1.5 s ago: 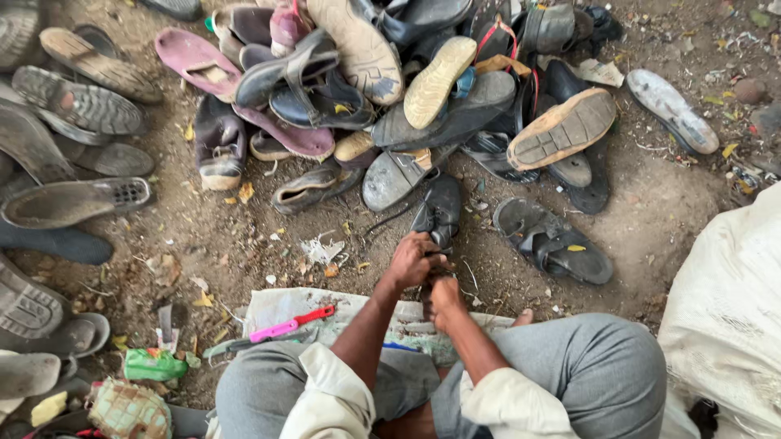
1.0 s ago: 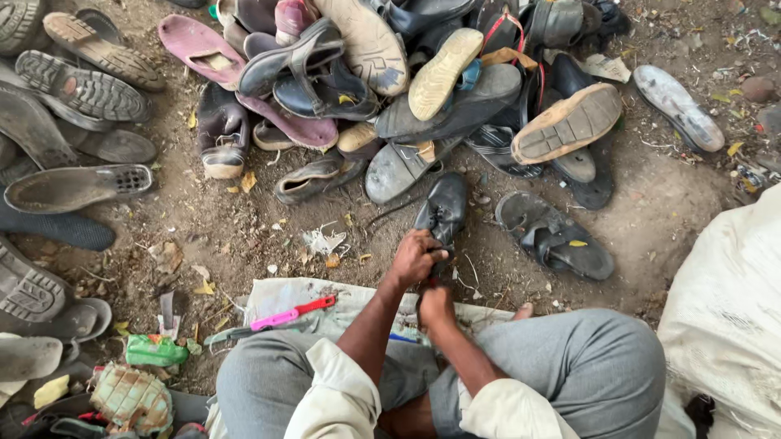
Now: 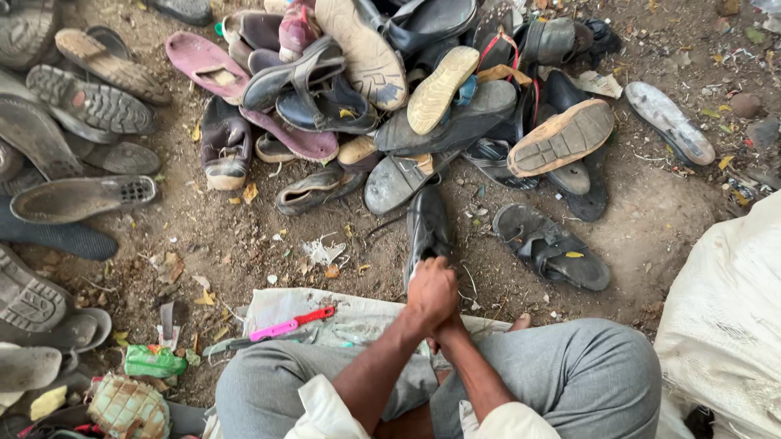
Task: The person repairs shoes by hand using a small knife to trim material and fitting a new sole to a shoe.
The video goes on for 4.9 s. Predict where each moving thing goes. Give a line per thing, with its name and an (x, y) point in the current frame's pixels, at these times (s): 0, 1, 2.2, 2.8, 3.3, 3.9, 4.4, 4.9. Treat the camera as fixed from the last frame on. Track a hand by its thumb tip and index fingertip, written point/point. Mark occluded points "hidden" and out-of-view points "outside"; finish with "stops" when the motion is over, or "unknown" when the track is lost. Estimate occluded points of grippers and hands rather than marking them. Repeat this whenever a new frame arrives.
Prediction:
black leather shoe (upper): (428, 232) (373, 232) (371, 232) (365, 230) (358, 236) (369, 255) stops
small knife with red handle: (430, 295) (433, 260) (425, 275) (417, 283) (410, 272) (424, 272) (425, 251) (418, 261)
left hand: (448, 279)/(445, 278) (425, 245)/(421, 238) (416, 242)/(414, 238) (404, 230)/(404, 231) (389, 216)/(393, 217) (409, 258)/(410, 252) (414, 247)/(408, 239) (412, 237)/(404, 233)
right hand: (427, 302)/(423, 307) (433, 260)/(438, 266) (427, 280)/(432, 288) (419, 291)/(421, 299) (411, 286)/(403, 292) (424, 274)/(425, 278) (427, 259)/(421, 267) (417, 265)/(420, 274)

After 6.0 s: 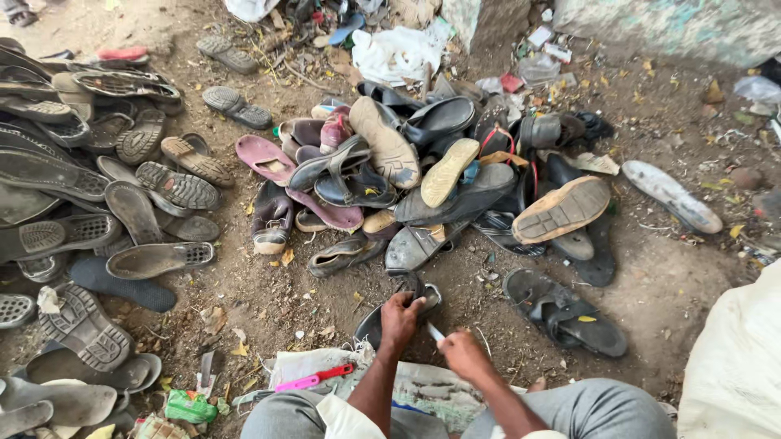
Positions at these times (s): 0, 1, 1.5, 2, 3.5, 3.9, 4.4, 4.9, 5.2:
black leather shoe (upper): (393, 312) (398, 297) (397, 297) (398, 300) (397, 306) (396, 307) (398, 305) (397, 304) (403, 296)
small knife with red handle: (438, 335) (443, 253) (454, 317) (447, 315) (449, 300) stops
left hand: (422, 299)/(414, 294) (407, 319)/(398, 306) (407, 314)/(401, 296) (408, 312)/(396, 301) (410, 322)/(402, 299) (411, 322)/(403, 301) (412, 321)/(406, 304) (410, 317)/(407, 305) (407, 305)/(403, 304)
right hand: (441, 336)/(447, 345) (459, 261)/(456, 273) (470, 325)/(474, 330) (463, 323)/(465, 324) (463, 312)/(467, 315) (464, 314)/(468, 316) (466, 313)/(469, 320) (468, 310)/(469, 318) (472, 311)/(472, 316)

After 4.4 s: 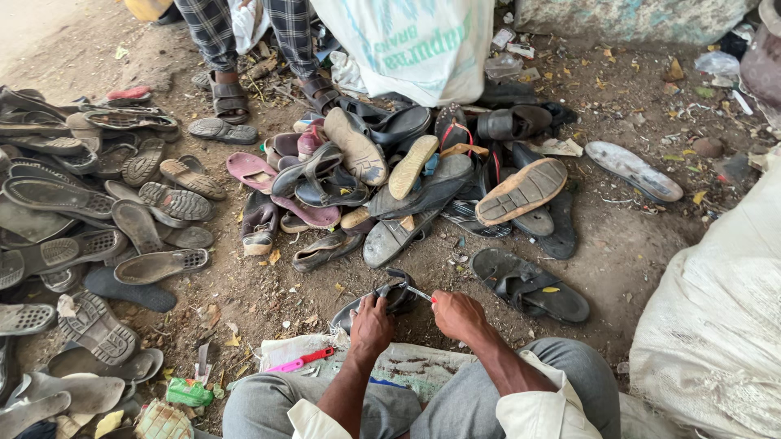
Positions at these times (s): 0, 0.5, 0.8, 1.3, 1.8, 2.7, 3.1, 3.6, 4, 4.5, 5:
black leather shoe (upper): (378, 301) (378, 301) (384, 294) (395, 288) (396, 293) (389, 303) (403, 287) (400, 288) (398, 285) (401, 288) (401, 292)
small knife with red handle: (422, 294) (424, 293) (428, 292) (437, 292) (423, 304) (415, 309) (421, 304) (421, 308) (417, 322) (417, 337) (426, 339)
left hand: (389, 314)/(384, 299) (388, 311)/(386, 300) (386, 300)/(383, 300) (413, 290)/(399, 285) (411, 293)/(400, 289) (354, 316)/(357, 306) (410, 290)/(401, 288) (406, 286)/(398, 289) (404, 285)/(398, 288) (405, 289)/(398, 295) (408, 287)/(402, 296)
right hand: (439, 304)/(443, 311) (440, 301)/(443, 309) (446, 302)/(447, 307) (451, 308)/(451, 308) (426, 306)/(427, 317) (419, 310)/(422, 318) (421, 303)/(423, 309) (424, 312)/(425, 320) (419, 328)/(420, 335) (417, 337)/(422, 347) (424, 338)/(428, 345)

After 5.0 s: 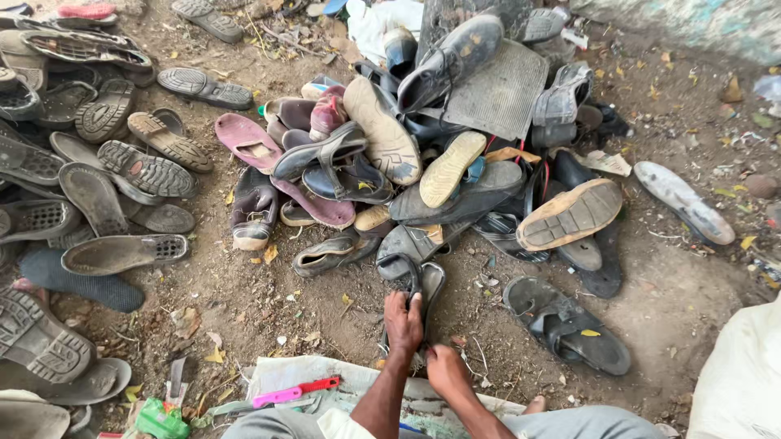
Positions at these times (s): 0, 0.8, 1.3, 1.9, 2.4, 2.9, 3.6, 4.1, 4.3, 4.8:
black leather shoe (upper): (406, 299) (407, 301) (413, 299) (416, 304) (417, 311) (386, 312) (364, 319) (380, 314) (382, 307) (383, 307)
small knife with red handle: (430, 351) hidden hidden (435, 381) (429, 391) (426, 383) (437, 349) (440, 340) (436, 340) (441, 369)
black rubber shoe sole: (426, 302) (425, 295) (430, 300) (430, 313) (430, 317) (417, 323) (393, 304) (392, 311) stops
left hand: (417, 295)/(408, 305) (425, 318)/(410, 307) (430, 310)/(415, 308) (427, 305)/(417, 301) (423, 304)/(415, 300) (403, 314)/(398, 317) (376, 310)/(377, 313) (426, 310)/(415, 298) (419, 306)/(409, 303) (418, 299)/(410, 299)
right hand: (428, 351)/(431, 358) (440, 344)/(439, 345) (436, 352)/(443, 359) (436, 393)/(435, 399) (431, 405)/(429, 414) (422, 381)/(417, 394) (437, 349)/(442, 353) (446, 344)/(447, 344) (438, 341)/(444, 352) (453, 380)/(457, 391)

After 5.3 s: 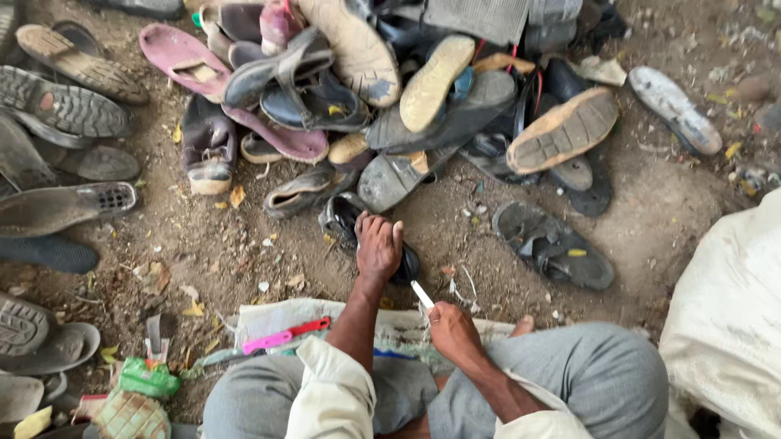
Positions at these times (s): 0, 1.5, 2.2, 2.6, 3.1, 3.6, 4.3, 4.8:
black leather shoe (upper): (366, 239) (365, 249) (369, 246) (389, 242) (392, 248) (394, 246) (386, 254) (313, 266)
small knife with red handle: (423, 298) (417, 255) (403, 285) (418, 256) (416, 282) (407, 287) (432, 289) (373, 269)
black rubber shoe sole: (375, 241) (375, 250) (383, 249) (401, 251) (403, 252) (403, 251) (398, 257) (377, 256)
left hand: (400, 224)/(394, 228) (400, 225)/(386, 226) (387, 211)/(377, 224) (396, 205)/(384, 220) (416, 226)/(389, 219) (414, 223)/(390, 215) (406, 217)/(382, 215) (301, 241)/(292, 242)
right hand: (432, 308)/(434, 316) (416, 257)/(422, 265) (403, 294)/(403, 305) (420, 258)/(423, 262) (420, 293)/(424, 306) (413, 300)/(410, 306) (444, 307)/(446, 309) (385, 282)/(389, 285)

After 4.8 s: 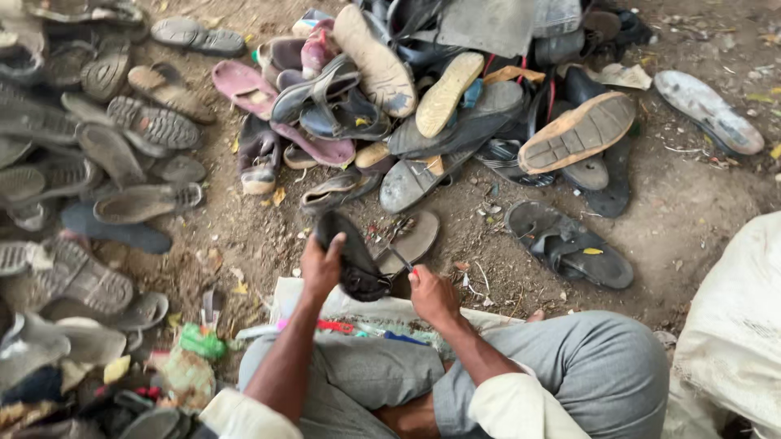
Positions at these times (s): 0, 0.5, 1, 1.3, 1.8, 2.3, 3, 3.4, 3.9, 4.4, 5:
black leather shoe (upper): (349, 256) (391, 245) (407, 244) (413, 245) (365, 196) hidden hidden hidden hidden hidden hidden
small knife with red handle: (405, 265) (406, 279) (407, 295) (422, 304) (441, 276) (439, 252) (420, 231) (429, 229) (453, 227) (453, 215) (444, 225)
brown insole: (408, 241) (408, 241) (408, 241) (408, 241) (408, 241) (408, 240) (382, 207) hidden hidden hidden hidden
left hand: (340, 233)/(332, 234) (427, 223)/(411, 220) (438, 225)/(437, 222) (438, 223)/(437, 221) (381, 171)/(369, 172) (405, 248)/(398, 236) (363, 230)/(360, 226) (145, 285)/(122, 293) (415, 274)/(387, 250) (153, 131)/(111, 100) (335, 197)/(330, 186)
right hand: (416, 277)/(419, 281) (409, 283)/(413, 287) (410, 301)/(406, 311) (418, 316)/(414, 322) (451, 287)/(451, 292) (445, 261)/(442, 263) (433, 246)/(426, 241) (434, 242)/(429, 239) (446, 248)/(450, 243) (444, 239)/(448, 236) (437, 244)/(441, 238)

